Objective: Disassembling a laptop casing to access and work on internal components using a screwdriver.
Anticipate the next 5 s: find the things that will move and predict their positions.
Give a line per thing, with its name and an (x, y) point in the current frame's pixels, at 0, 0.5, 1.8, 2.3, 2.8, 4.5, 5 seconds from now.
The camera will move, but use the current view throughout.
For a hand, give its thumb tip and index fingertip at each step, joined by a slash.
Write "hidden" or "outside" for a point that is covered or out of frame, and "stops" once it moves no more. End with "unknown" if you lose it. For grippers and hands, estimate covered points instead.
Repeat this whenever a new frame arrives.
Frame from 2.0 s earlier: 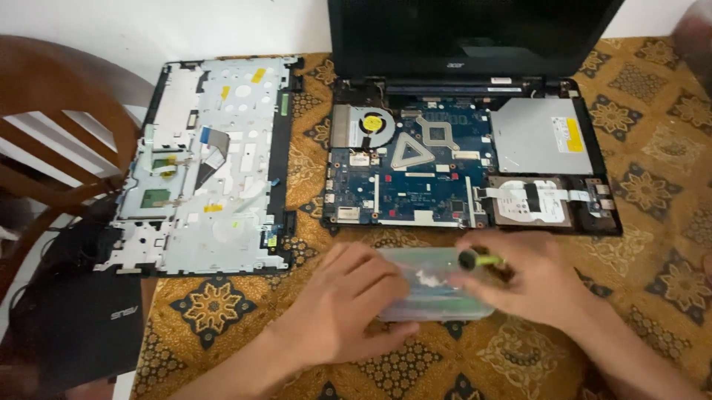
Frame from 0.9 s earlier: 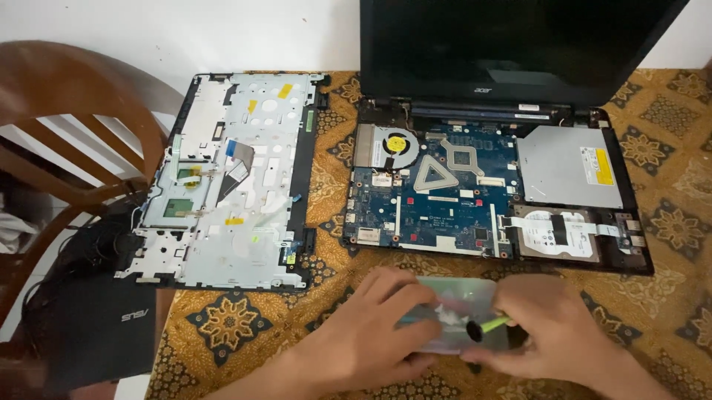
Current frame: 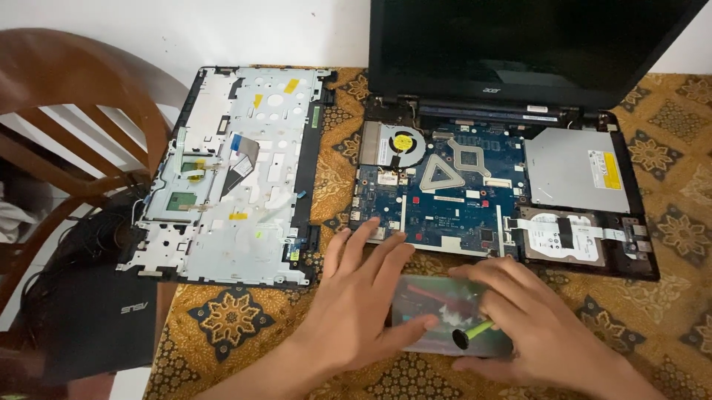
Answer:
clear plastic tool case: (451, 317) (452, 317) (614, 226) outside outside outside outside
green screwdriver with black cap: (477, 330) (477, 329) hidden outside outside outside outside
left hand: (434, 317)/(413, 247) (434, 311)/(408, 251) (426, 297)/(412, 250) (419, 298)/(413, 258) (418, 298)/(411, 254) unknown
right hand: (452, 363)/(480, 323) (453, 360)/(482, 325) (598, 255)/(634, 224) (710, 217)/outside (687, 226)/outside outside outside

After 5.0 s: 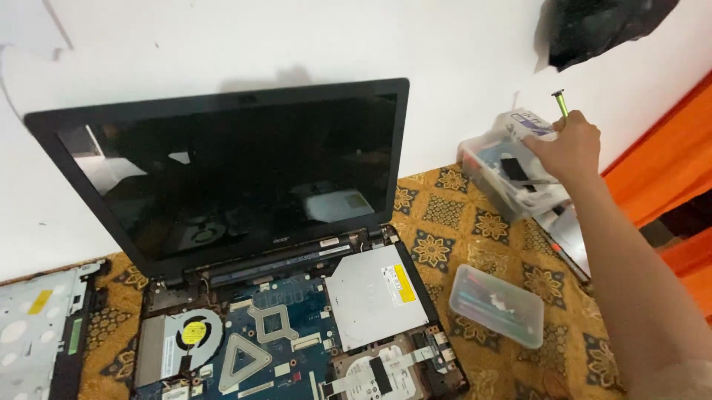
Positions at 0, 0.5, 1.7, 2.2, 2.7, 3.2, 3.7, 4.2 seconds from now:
green screwdriver with black cap: (563, 107) (486, 365) hidden outside outside outside outside outside
small clear screw box with labelled lid: (531, 127) outside outside outside outside outside outside outside
right hand: (527, 138)/(556, 133) outside outside outside outside outside outside outside

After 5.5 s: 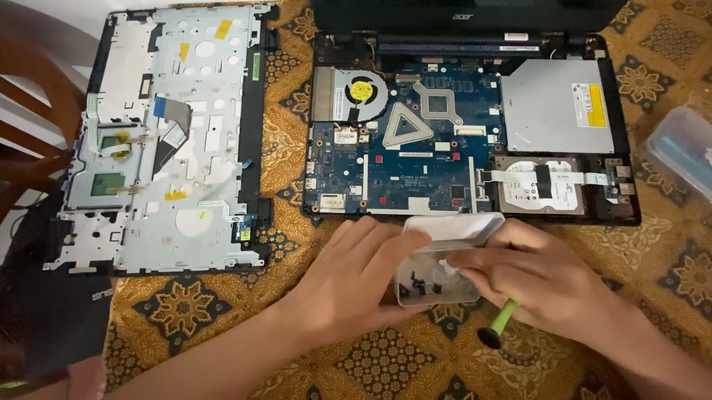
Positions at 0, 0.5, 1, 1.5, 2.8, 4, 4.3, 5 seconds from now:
green screwdriver with black cap: (503, 318) (505, 316) (493, 327) (618, 282) (541, 271) (503, 237) (509, 231) (543, 219)
small clear screw box with labelled lid: (437, 272) (436, 275) (438, 274) (439, 275) (438, 274) (440, 274) (439, 272) (452, 279)
small white tissue wad: (449, 267) (461, 273) (462, 274) (466, 281) (466, 281) (464, 275) (461, 276) (488, 292)
left hand: (427, 307)/(424, 239) (429, 311)/(425, 246) (428, 314)/(425, 245) (428, 316)/(424, 243) (429, 317)/(425, 243) (434, 305)/(423, 241) (433, 304)/(420, 238) (442, 330)/(431, 237)
right hand: (468, 278)/(483, 286) (465, 288)/(473, 291) (486, 296)/(484, 308) (572, 282)/(532, 282) (506, 282)/(496, 285) (468, 289)/(471, 258) (474, 287)/(480, 267) (491, 257)/(517, 250)

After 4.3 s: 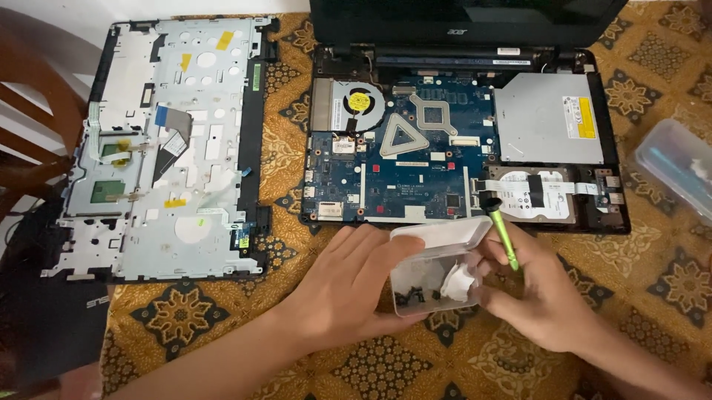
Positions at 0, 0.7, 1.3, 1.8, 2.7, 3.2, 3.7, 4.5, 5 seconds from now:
clear plastic tool case: (680, 164) (680, 164) (680, 164) (680, 164) (679, 159) (657, 197) (426, 292) (435, 293) (455, 288)
green screwdriver with black cap: (504, 238) (536, 227) outside outside outside outside (457, 287) (462, 312) (579, 223)
small clear screw box with labelled lid: (436, 278) (436, 283) outside outside outside stops
small white tissue wad: (457, 282) (481, 298) outside outside outside stops
left hand: (430, 309)/(417, 244) (439, 335)/(429, 244) (424, 264)/(427, 227) unknown
right hand: (470, 293)/(476, 273) (487, 264)/(512, 257) outside outside (672, 182)/outside (680, 246)/(693, 156) (451, 341)/(453, 278) (455, 320)/(467, 292) (510, 245)/(562, 251)

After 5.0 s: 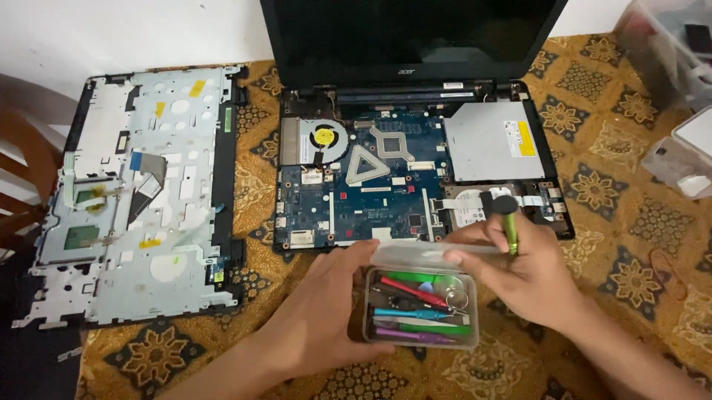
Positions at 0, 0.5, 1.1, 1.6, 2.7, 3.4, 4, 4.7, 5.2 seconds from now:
clear plastic tool case: (423, 302) (421, 305) (432, 303) (424, 309) (419, 302) (413, 292) (400, 325) (400, 346) (654, 233)
green screwdriver with black cap: (510, 231) (509, 244) (540, 228) (531, 224) (526, 244) (564, 274) (471, 324) (606, 257) (674, 222)
left hand: (399, 348)/(378, 246) (394, 351)/(372, 247) (404, 353)/(394, 306) (395, 325)/(383, 308) (373, 316)/(376, 312) (370, 325)/(384, 326) (337, 267)/(329, 263) (344, 262)/(331, 236) (345, 263)/(324, 234)
right hand: (456, 256)/(499, 257) (457, 274)/(503, 267) (469, 254)/(522, 265) (463, 252)/(513, 260) (458, 265)/(511, 279) (468, 285)/(473, 267) (445, 377)/(409, 344) (403, 397)/(391, 379) (630, 254)/(652, 213)

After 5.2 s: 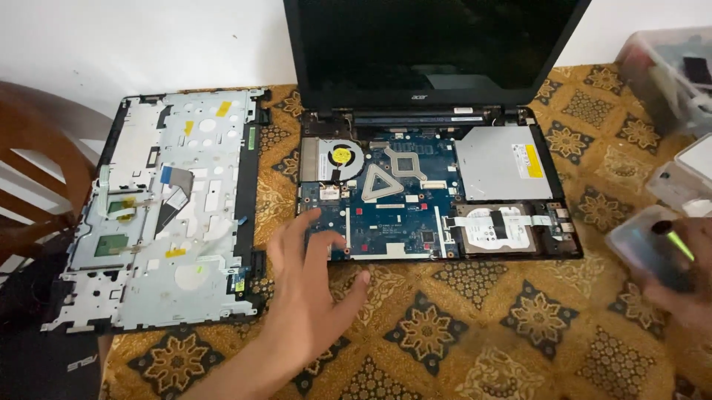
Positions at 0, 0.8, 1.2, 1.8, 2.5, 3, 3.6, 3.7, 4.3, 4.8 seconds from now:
clear plastic tool case: (656, 250) (601, 107) stops
green screwdriver with black cap: (679, 243) (577, 159) (578, 147) (596, 148) (583, 182) (586, 176) (588, 172) (587, 170) (603, 167) (556, 137)
opened Acer laptop with exposed motherboard: (428, 169) (423, 170) (426, 168) (433, 175) (423, 197) (420, 198) (421, 194) (420, 193) (422, 190) (425, 177)
left hand: (365, 273)/(346, 245) (276, 51)/(302, 62) (298, 39)/(291, 57) (295, 50)/(300, 63) (278, 72)/(274, 75) (275, 73)/(282, 78) (291, 112)/(272, 121) (289, 124)/(276, 132) (273, 139)/(277, 144) (323, 169)/(301, 142)
right hand: (637, 274)/(657, 234) (561, 166)/(574, 202) (550, 153)/(567, 175) (563, 158)/(565, 179) (546, 197)/(579, 214) (548, 198)/(586, 209) (552, 205)/(579, 208) (554, 205)/(587, 204) (558, 200)/(598, 204) (530, 151)/(550, 169)

